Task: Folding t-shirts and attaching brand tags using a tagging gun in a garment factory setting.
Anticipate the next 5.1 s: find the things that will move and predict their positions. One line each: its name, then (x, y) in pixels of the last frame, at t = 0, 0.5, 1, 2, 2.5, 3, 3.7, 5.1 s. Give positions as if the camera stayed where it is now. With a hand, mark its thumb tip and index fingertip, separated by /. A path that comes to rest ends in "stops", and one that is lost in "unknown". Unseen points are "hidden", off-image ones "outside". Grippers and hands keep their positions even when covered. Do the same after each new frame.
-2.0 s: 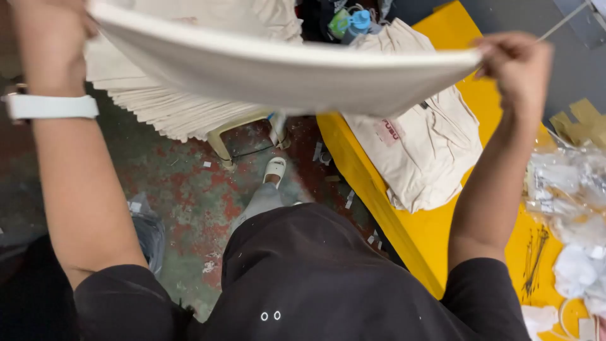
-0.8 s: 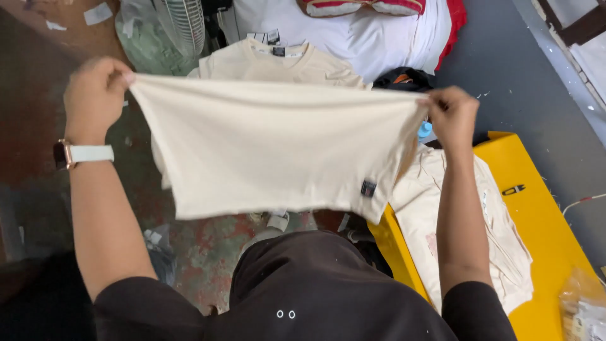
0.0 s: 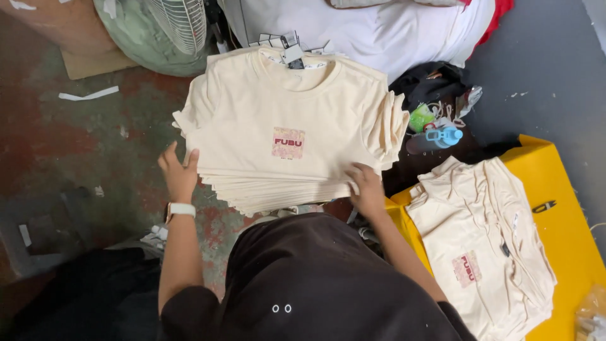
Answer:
cream FUBU t-shirt: (287, 123) (293, 124) (276, 108) stops
long black and white hang tag: hidden hidden outside outside outside outside outside (501, 333)
left hand: (198, 152)/(176, 145) (216, 166)/(194, 147) (325, 188)/(327, 174) outside outside outside outside outside
right hand: (349, 182)/(345, 172) (360, 153)/(360, 148) (404, 206)/(407, 201) outside outside outside outside outside

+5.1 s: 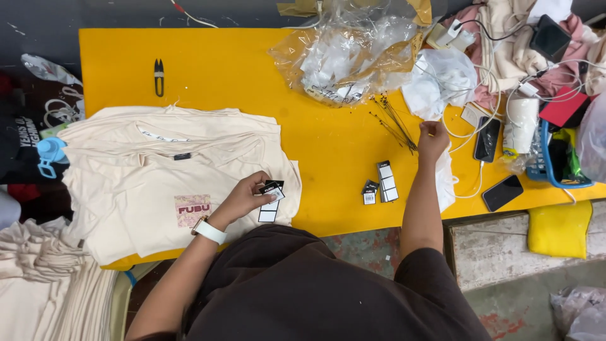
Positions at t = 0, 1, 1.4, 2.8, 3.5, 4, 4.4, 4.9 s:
small barcode tag: (274, 191) (161, 244) (60, 288) outside outside (20, 250) (61, 239) (49, 202)
long black and white hang tag: (270, 204) (194, 235) (120, 267) (36, 250) outside (25, 260) (53, 252) (38, 216)
black string tag fastener: (423, 131) (233, 198) (188, 217) (147, 190) (121, 199) (150, 207) (189, 172) (185, 166)
left hand: (273, 198)/(271, 187) (223, 207)/(213, 199) (165, 223)/(165, 218) (122, 205)/(117, 191) (115, 210)/(112, 198) (140, 214)/(147, 211) (167, 209)/(170, 201) (171, 163)/(171, 167)
right hand: (422, 125)/(425, 124) (235, 201)/(235, 193) (188, 219)/(192, 219) (152, 191)/(150, 186) (124, 202)/(122, 201) (155, 209)/(150, 202) (194, 165)/(198, 163) (191, 165)/(185, 156)

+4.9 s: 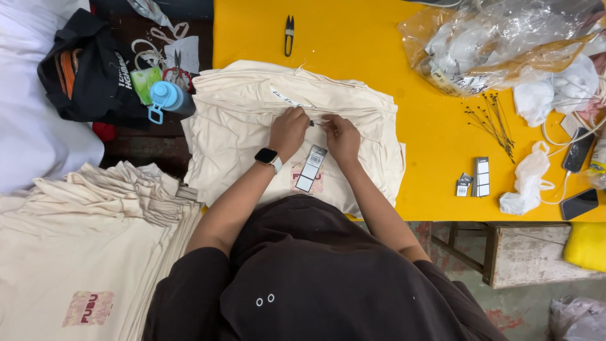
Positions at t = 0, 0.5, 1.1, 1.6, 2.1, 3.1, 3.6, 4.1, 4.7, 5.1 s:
black string tag fastener: (320, 127) (315, 124) (314, 124) (307, 126) (305, 123) (303, 124) (302, 125) (302, 125) (302, 128) (303, 117)
left hand: (308, 122)/(306, 126) (308, 123)/(307, 124) (306, 126)/(307, 121) (296, 121)/(292, 124) (307, 145)/(311, 141) (299, 125)/(299, 123) (298, 128)/(296, 127) (300, 129)/(299, 128) (298, 130)/(300, 132) (202, 174)/(198, 170)
right hand: (324, 127)/(323, 117) (321, 126)/(314, 106) (317, 124)/(317, 115) (304, 126)/(302, 117) (297, 115)/(296, 113) (302, 118)/(302, 121) (303, 121)/(300, 125) (304, 122)/(300, 125) (298, 128)/(299, 132) (414, 197)/(408, 203)

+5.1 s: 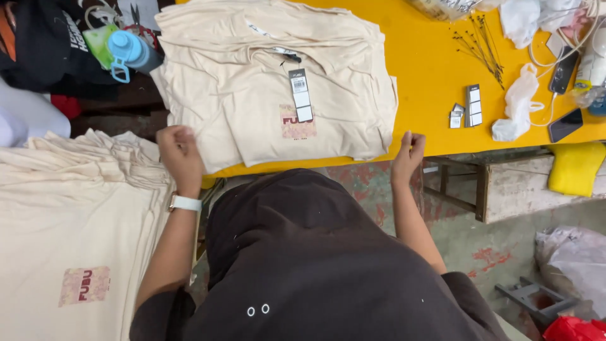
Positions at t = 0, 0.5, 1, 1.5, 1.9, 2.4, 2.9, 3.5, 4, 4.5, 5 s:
cream FUBU t-shirt: (284, 104) (286, 109) (299, 110) (278, 186) (224, 221) (288, 249) (233, 270) outside (84, 218) stops
long black and white hang tag: (301, 96) (301, 96) (313, 96) hidden hidden hidden hidden hidden hidden hidden hidden
small barcode tag: hidden hidden hidden hidden hidden hidden hidden hidden hidden (463, 142) (479, 122)
left hand: (187, 132)/(182, 127) (197, 167)/(192, 170) (170, 172)/(161, 177) outside outside outside outside outside outside (236, 178)/(236, 154) (246, 149)/(238, 138)
right hand: (412, 133)/(407, 141) (388, 149)/(393, 157) (457, 100)/(472, 105) (491, 84)/(497, 57) (347, 134)/(339, 133) (328, 192)/(322, 195) (300, 223)/(284, 233) outside (213, 228)/(208, 226) (338, 165)/(343, 140) (453, 130)/(469, 131)

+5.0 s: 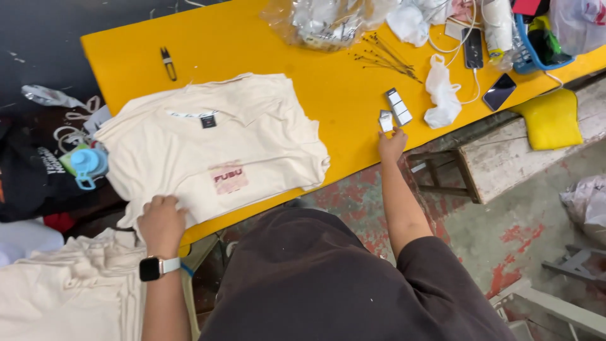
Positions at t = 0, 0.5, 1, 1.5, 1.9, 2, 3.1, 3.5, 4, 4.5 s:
small barcode tag: (385, 121) (362, 103) (342, 120) (349, 65) (310, 79) (308, 82) (303, 116) (283, 122) (242, 134) (197, 155)
long black and white hang tag: (398, 106) (398, 106) (397, 103) (344, 98) (305, 120) (303, 123) (302, 140) (285, 143) (255, 151) (220, 168)
black string tag fastener: hidden hidden hidden hidden hidden hidden (428, 14) (463, 13) (397, 36) (208, 146)
left hand: (184, 211)/(177, 204) (355, 124)/(343, 118) (339, 132)/(331, 129) (342, 82)/(339, 83) (307, 99)/(300, 87) (304, 102)/(298, 91) (300, 126)/(293, 109) (283, 129)/(277, 113) (246, 138)/(240, 123) (206, 155)/(199, 148)
right hand: (378, 133)/(393, 129) (348, 125)/(363, 116) (402, 99)/(409, 98) (355, 91)/(353, 90) (404, 65)/(408, 60) (403, 64)/(407, 62) (429, 11)/(433, 6) (456, 25)/(462, 18) (398, 43)/(400, 35) (209, 146)/(207, 145)

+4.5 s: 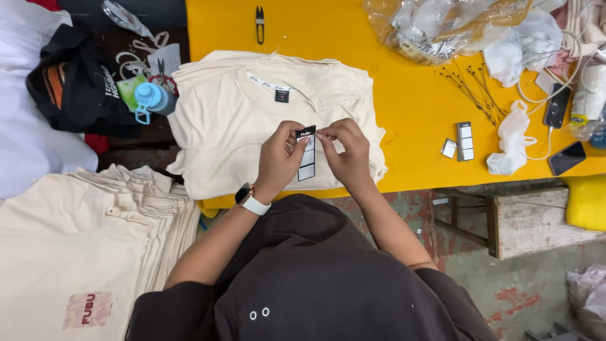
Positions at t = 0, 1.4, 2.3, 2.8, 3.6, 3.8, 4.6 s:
small barcode tag: (306, 139) (294, 131) (296, 126) stops
long black and white hang tag: (306, 154) hidden (288, 141) (288, 141) (286, 140) (286, 140) (285, 124)
black string tag fastener: (317, 133) (299, 111) (295, 95) (289, 93) (287, 111) (281, 106) (273, 92)
left hand: (305, 139)/(302, 130) (289, 133)/(301, 121) (282, 98)/(280, 98) (284, 95)/(281, 97) (301, 133)/(303, 135) (295, 123)/(295, 131) (272, 98)/(270, 97)
right hand: (317, 133)/(317, 131) (301, 97)/(297, 97) (300, 99)/(299, 87) (292, 99)/(285, 84) (275, 95)/(278, 84) (270, 90)/(271, 85) (275, 83)/(275, 85)

